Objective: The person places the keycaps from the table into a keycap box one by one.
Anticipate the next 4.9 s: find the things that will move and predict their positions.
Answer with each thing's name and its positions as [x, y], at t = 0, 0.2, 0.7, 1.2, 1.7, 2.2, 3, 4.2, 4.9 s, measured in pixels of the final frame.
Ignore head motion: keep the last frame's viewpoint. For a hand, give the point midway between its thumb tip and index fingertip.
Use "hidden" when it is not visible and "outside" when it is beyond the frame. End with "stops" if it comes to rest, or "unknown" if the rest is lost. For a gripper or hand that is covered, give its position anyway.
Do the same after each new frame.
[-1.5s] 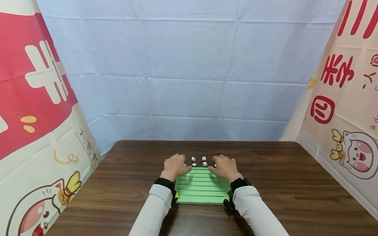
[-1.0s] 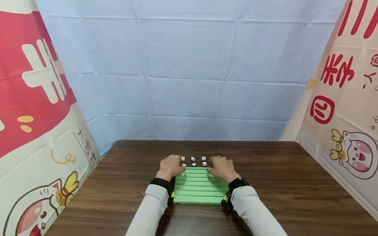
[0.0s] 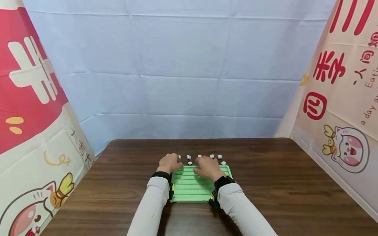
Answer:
left hand: [186, 166] [186, 166] [184, 164] [186, 161] [187, 161] [188, 159] [186, 164] [182, 171] [178, 175]
right hand: [199, 166] [197, 167] [196, 167] [197, 167] [199, 166] [201, 167] [212, 173] [224, 184] [235, 185]

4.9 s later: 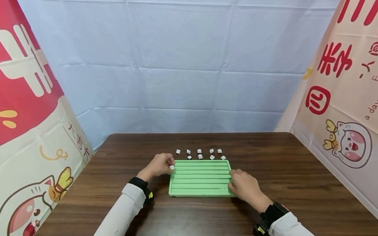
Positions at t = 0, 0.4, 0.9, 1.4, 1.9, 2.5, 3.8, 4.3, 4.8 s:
right hand: [235, 179] [238, 184] [241, 189] stops

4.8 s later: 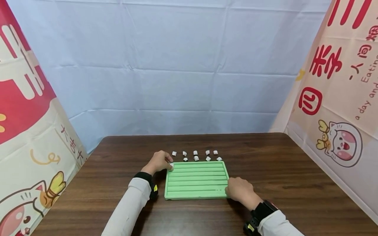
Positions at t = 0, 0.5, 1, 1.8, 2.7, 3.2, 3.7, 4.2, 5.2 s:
left hand: [177, 166] [181, 161] [185, 158] [194, 158] [191, 159] [193, 154] [193, 154] [193, 155] [190, 159]

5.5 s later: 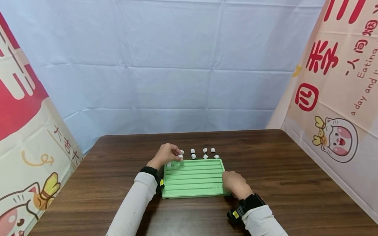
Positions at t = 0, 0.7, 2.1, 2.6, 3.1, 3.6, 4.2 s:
small white keycap: [181, 157] [176, 159] [173, 163] stops
left hand: [186, 158] [182, 161] [179, 164] [178, 164] [179, 165] [179, 162] [180, 154]

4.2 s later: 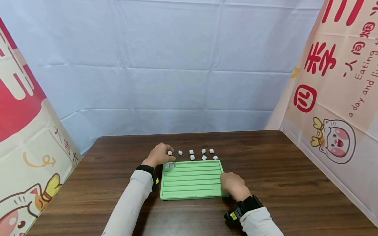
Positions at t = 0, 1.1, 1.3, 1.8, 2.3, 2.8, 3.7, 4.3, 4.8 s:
left hand: [179, 155] [183, 151] [183, 152] [178, 154] [177, 154] [176, 153] [178, 150] [177, 146] [177, 152]

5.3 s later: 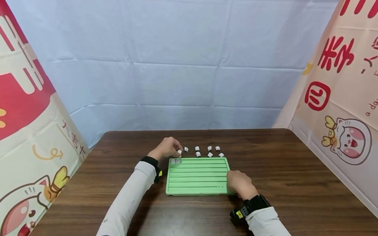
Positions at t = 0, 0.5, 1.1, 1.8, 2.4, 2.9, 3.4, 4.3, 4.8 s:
small white keycap: [180, 152] [180, 154] [181, 154] [181, 155] [182, 158] [183, 160] stops
left hand: [186, 153] [186, 155] [185, 155] [186, 156] [187, 159] [189, 161] [189, 162] [189, 161] [192, 153]

